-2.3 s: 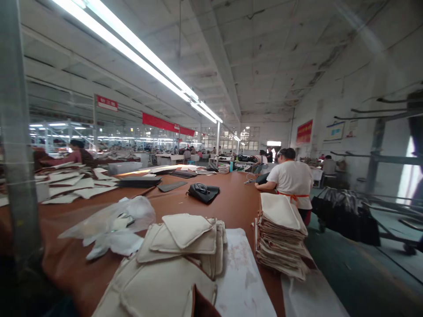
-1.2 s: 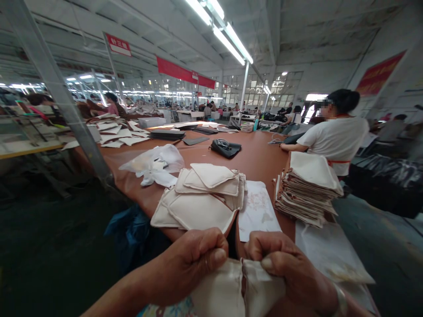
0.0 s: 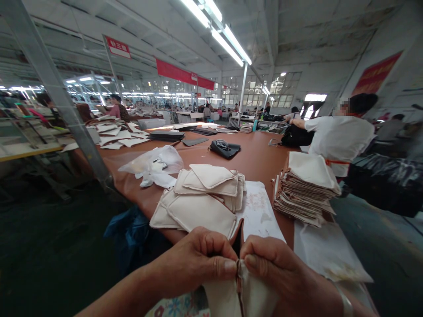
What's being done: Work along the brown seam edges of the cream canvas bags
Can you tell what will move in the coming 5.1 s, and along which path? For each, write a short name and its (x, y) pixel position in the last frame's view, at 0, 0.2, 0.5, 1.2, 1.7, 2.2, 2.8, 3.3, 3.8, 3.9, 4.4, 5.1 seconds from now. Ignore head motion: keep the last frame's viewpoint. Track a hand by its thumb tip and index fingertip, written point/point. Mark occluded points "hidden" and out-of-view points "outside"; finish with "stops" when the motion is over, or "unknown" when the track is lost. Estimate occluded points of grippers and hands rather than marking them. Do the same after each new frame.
cream canvas bag with brown seams: (238, 292) (240, 290) (239, 292) (235, 296) (237, 305) (246, 315) (250, 311) (241, 307) (243, 310) (246, 312) (248, 293) (225, 266)
left hand: (241, 270)/(236, 278) (244, 264)/(234, 280) (240, 259)/(232, 276) (235, 274)/(237, 284) (248, 282)/(236, 289) (239, 286)/(236, 293) (237, 297)/(234, 282) (245, 277)/(236, 295) (249, 283)/(231, 298) (253, 278)/(234, 294) (234, 271)/(214, 274) unknown
right hand: (246, 260)/(249, 277) (245, 259)/(247, 273) (237, 267)/(246, 277) (245, 272)/(240, 279) (257, 301)/(244, 295) (252, 284)/(250, 296) (251, 282)/(253, 290) (253, 287)/(255, 291) (251, 288)/(257, 290) (252, 290)/(258, 291) (262, 250)/(253, 230) (249, 234)/(243, 233)

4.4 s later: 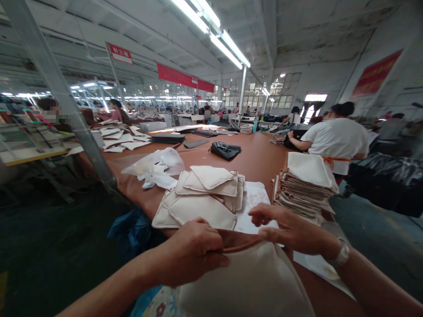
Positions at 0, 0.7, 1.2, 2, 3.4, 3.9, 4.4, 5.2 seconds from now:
cream canvas bag with brown seams: (243, 284) (222, 259) (228, 277) (236, 277) (239, 284) (238, 280) (240, 285) (239, 289)
right hand: (257, 244)/(250, 226) (245, 230)/(239, 229) (240, 253)/(240, 249) (234, 255)/(241, 256) (242, 264)/(244, 266) (243, 259)/(246, 262) (245, 258)/(243, 265) (264, 282)/(250, 262)

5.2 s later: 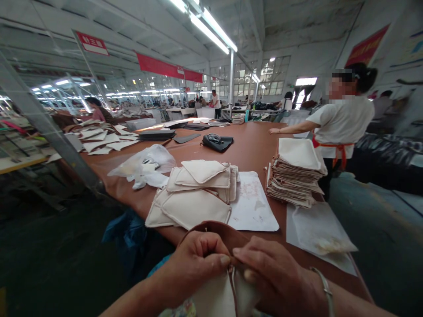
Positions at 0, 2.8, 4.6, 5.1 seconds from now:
cream canvas bag with brown seams: (225, 286) (300, 148) (295, 155) (295, 155)
left hand: (237, 261)/(225, 270) (208, 183)/(205, 171) unknown
right hand: (251, 274)/(236, 256) (286, 163)/(286, 159) unknown

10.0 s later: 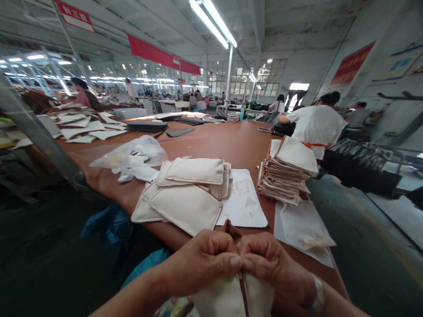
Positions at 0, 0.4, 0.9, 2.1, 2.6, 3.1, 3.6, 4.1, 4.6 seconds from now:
cream canvas bag with brown seams: (235, 291) (234, 292) (189, 289) (210, 284) (210, 276) (212, 281) (208, 284) (208, 286) (214, 285)
left hand: (241, 255)/(230, 272) (238, 268)/(219, 277) (229, 238)/(210, 254) (216, 266)/(202, 261) (217, 261)/(216, 273) (221, 273)/(214, 287) (214, 263)/(213, 280) (213, 253)/(209, 274) (211, 256)/(208, 272)
right hand: (240, 265)/(247, 273) (241, 263)/(249, 274) (221, 274)/(222, 256) (219, 248)/(226, 258) (226, 257)/(222, 262) (231, 257)/(227, 263) (223, 264)/(229, 272) (216, 261)/(221, 258) (223, 255)/(218, 257)

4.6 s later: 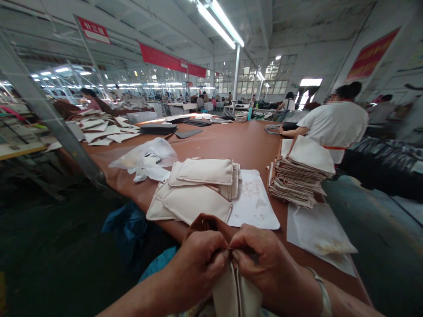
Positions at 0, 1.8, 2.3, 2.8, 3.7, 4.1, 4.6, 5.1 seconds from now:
cream canvas bag with brown seams: (231, 282) (240, 239) (301, 122) (302, 128) (309, 147) stops
cream canvas bag with brown seams: (197, 203) (197, 203) (197, 203) (197, 207) (236, 228) (228, 255) (229, 262) (220, 275)
left hand: (225, 253)/(223, 269) (239, 228)/(235, 240) (208, 201)/(203, 188) (212, 198)/(215, 190) (230, 217)/(227, 222) (232, 235)/(224, 233) (226, 241)/(225, 244) (227, 235)/(222, 250)
right hand: (237, 254)/(233, 255) (252, 272)/(241, 216) (318, 115)/(314, 112) unknown

